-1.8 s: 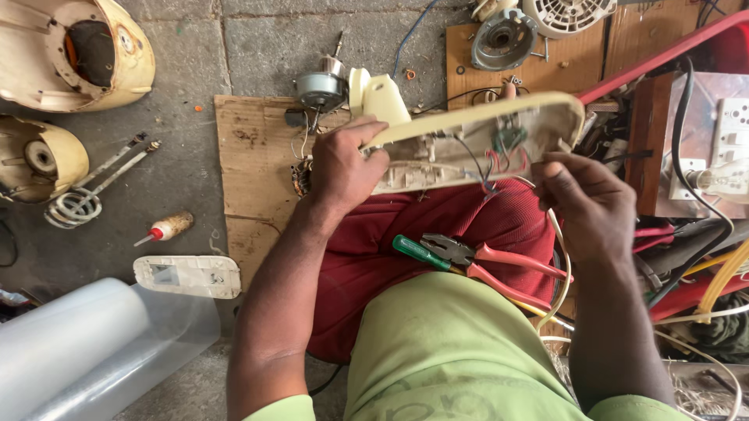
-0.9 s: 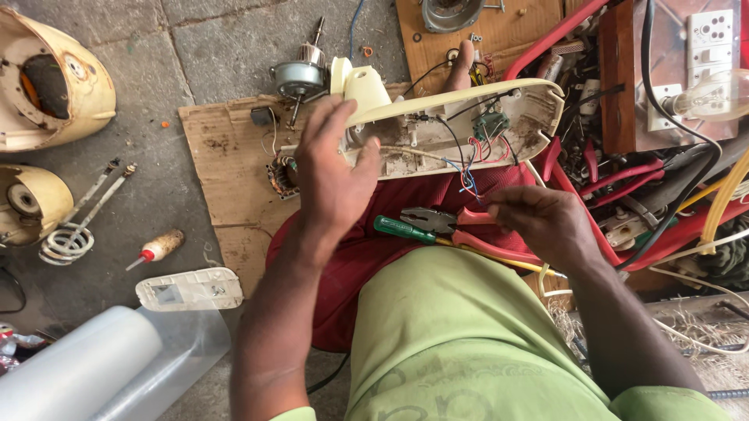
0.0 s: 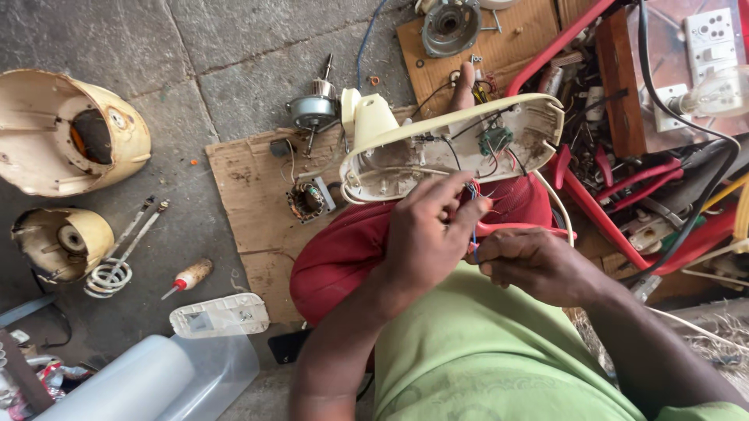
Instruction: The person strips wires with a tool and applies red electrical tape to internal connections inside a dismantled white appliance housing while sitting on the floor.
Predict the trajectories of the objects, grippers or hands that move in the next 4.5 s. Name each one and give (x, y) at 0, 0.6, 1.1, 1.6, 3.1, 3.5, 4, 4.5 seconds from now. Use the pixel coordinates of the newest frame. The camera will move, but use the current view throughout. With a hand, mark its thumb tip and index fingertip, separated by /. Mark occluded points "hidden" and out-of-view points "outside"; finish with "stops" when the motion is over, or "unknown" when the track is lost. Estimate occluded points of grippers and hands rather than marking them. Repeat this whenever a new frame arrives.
red-handled wire stripper: (580, 160) (580, 160) (580, 160) (580, 160) (580, 160) (595, 155) (638, 196) (601, 183)
bunch of thin coloured wires: (475, 199) (494, 180) (497, 191) (497, 189) (561, 185) (592, 182) (586, 176) (602, 189)
left hand: (480, 202)/(472, 177) (478, 196)/(479, 192) (480, 172)/(478, 165) (481, 173)/(491, 162) (500, 224)/(510, 220) (503, 198)/(507, 172) (490, 185)/(502, 168) (499, 184)/(504, 176)
right hand: (490, 273)/(480, 268) (551, 173)/(530, 175) (508, 181)/(506, 184) (510, 191)/(509, 189) (526, 238)/(523, 252) (550, 159)/(593, 157) (634, 216)/(628, 194) (593, 204)/(578, 192)

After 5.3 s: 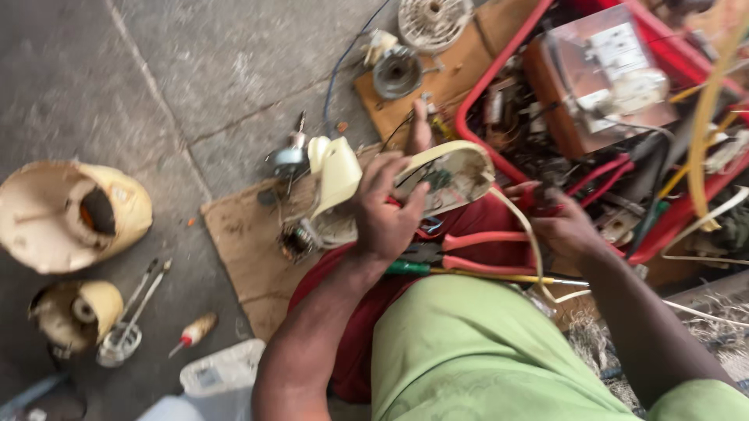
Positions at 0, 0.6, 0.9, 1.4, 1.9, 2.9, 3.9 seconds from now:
red-handled wire stripper: (538, 201) (512, 223) (485, 227) (475, 225) (481, 216) (479, 211) (476, 208)
bunch of thin coloured wires: (435, 205) (458, 198) (461, 195) (458, 196) (459, 186) stops
left hand: (423, 183)/(407, 158) (450, 180)/(429, 130) (448, 180)/(441, 159) (448, 180)/(436, 142) (456, 184)/(446, 177) (453, 174)/(442, 147) (451, 175)/(443, 144)
right hand: (522, 225)/(511, 195) (485, 245)/(487, 222) (465, 262)/(469, 240) (449, 263)/(472, 237) (476, 251)/(495, 220) (449, 243)/(491, 201) (442, 243)/(489, 203)

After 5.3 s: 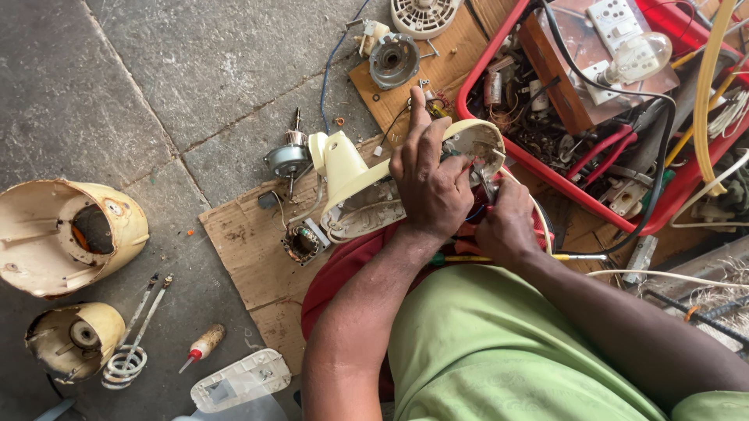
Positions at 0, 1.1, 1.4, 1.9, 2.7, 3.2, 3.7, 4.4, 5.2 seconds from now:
red-handled wire stripper: (488, 192) (486, 187) (483, 185) (484, 184) (489, 188) (616, 153) (590, 175) (584, 179) (584, 179)
bunch of thin coloured wires: (474, 173) (472, 172) (470, 170) (472, 169) (476, 169) (465, 179) (479, 183) (454, 192) (435, 201)
left hand: (462, 157)/(460, 150) (459, 168)/(458, 169) (461, 166)/(458, 167) (459, 161)/(458, 150) (463, 163)/(460, 166) (470, 178)/(467, 165) (473, 167)/(469, 151) (435, 195)/(436, 177) (406, 190)/(403, 179)
right hand: (483, 208)/(500, 178) (477, 217)/(500, 181) (473, 209)/(494, 181) (464, 209)/(493, 180) (488, 207)/(492, 188) (582, 184)/(593, 144) (558, 193)/(602, 166) (480, 166)/(475, 161) (463, 195)/(452, 186)

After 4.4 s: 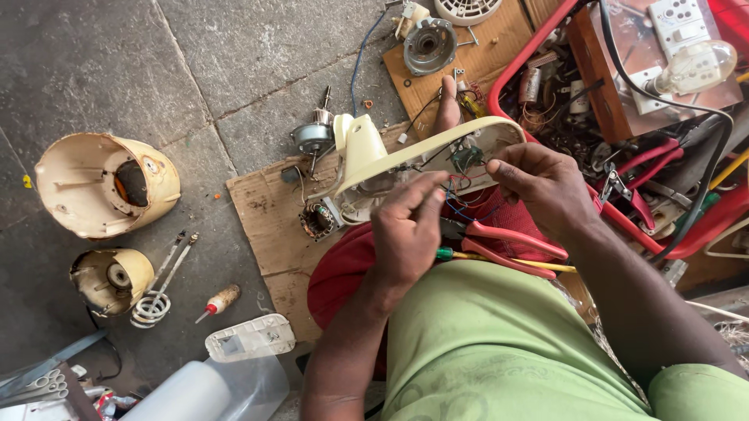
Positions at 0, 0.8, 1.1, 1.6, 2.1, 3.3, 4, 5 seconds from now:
cream plastic fan base housing: (421, 161) (421, 161) (421, 161) (421, 161) (421, 161) (421, 161) (407, 170) (402, 172)
bunch of thin coloured wires: (460, 189) (442, 196) (434, 195) (442, 195) (476, 189) (479, 178) stops
left hand: (438, 190)/(441, 172) (413, 180)/(412, 169) (418, 183)/(415, 172) (435, 195)/(437, 184) (467, 195)/(476, 185) (472, 183)/(475, 173) (466, 184)/(472, 180) (467, 186)/(473, 181)
right hand: (493, 166)/(490, 160) (472, 193)/(463, 183) (449, 197)/(444, 192) (450, 201)/(446, 188) (442, 235)/(441, 218) (486, 189)/(485, 180) stops

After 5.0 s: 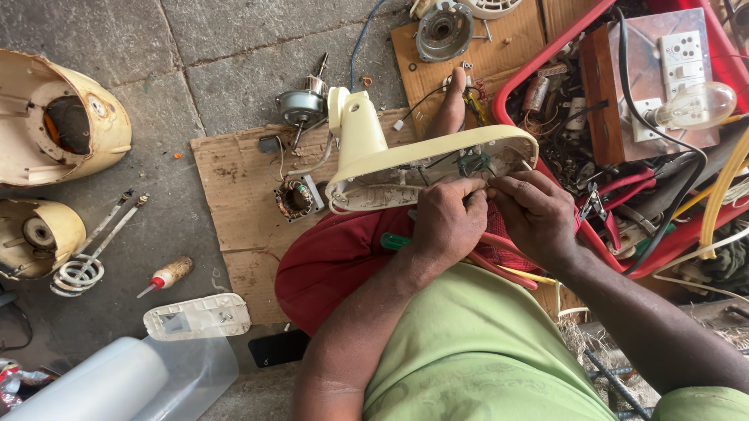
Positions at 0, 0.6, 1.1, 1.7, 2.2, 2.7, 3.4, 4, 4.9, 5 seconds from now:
right hand: (495, 192)/(494, 182) (495, 188)/(483, 194) (488, 199)/(488, 183) (494, 187)/(492, 190) (497, 196)/(501, 183) (507, 206)/(515, 176) (498, 187)/(491, 192) (502, 200)/(505, 188) (507, 197)/(510, 185) (506, 189)/(507, 185)

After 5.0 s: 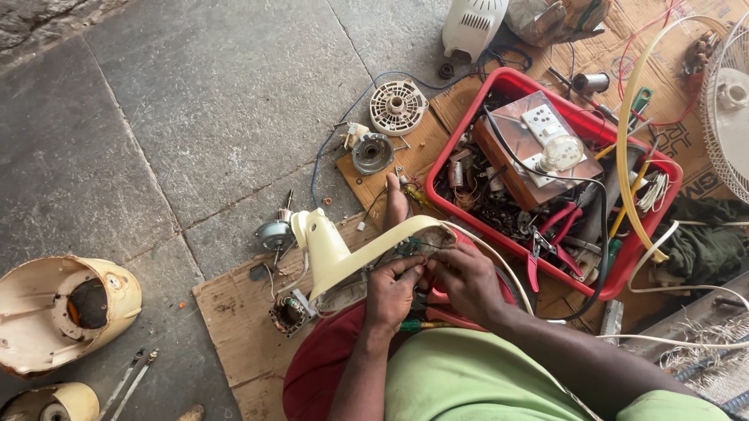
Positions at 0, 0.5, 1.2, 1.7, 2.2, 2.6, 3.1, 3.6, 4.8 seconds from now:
right hand: (437, 258)/(438, 254) (438, 271)/(432, 253) (433, 254)/(429, 260) (436, 247)/(431, 257) (430, 267)/(425, 258) (434, 257)/(430, 267) (434, 251)/(430, 262) (435, 262)/(431, 266) (436, 244)/(430, 256)

